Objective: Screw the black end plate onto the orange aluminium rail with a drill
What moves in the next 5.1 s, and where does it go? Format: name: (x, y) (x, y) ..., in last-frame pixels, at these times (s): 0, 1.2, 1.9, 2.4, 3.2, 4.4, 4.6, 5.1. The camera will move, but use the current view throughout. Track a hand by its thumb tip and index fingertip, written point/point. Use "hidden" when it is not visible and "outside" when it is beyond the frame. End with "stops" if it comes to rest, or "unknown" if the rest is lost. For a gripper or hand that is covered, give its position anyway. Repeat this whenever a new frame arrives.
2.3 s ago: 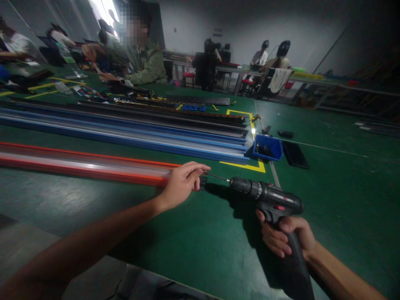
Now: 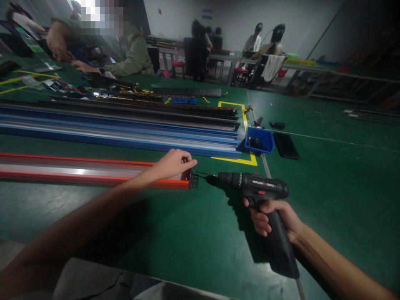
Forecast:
black cordless drill: (262, 196) (261, 187) (258, 178) stops
left hand: (197, 162)/(190, 168) (197, 163)/(181, 170) (194, 164)/(186, 171) (194, 163)/(185, 171) (190, 167)/(190, 169) (193, 165)/(189, 169) (190, 167)/(188, 169) (189, 168)/(189, 169)
right hand: (262, 209)/(247, 204) (262, 199)/(246, 196) (261, 188)/(240, 184) (256, 183)/(253, 189) (257, 190)/(237, 183) (257, 188)/(248, 192) stops

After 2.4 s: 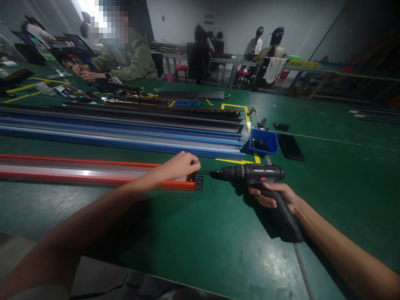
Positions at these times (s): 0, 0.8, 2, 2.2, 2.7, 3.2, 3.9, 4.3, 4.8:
left hand: (199, 165)/(190, 173) (195, 168)/(194, 171) (197, 167)/(193, 170) (194, 169)/(193, 170) stops
right hand: (261, 185)/(258, 190) (262, 191)/(242, 184) (262, 190)/(253, 194) stops

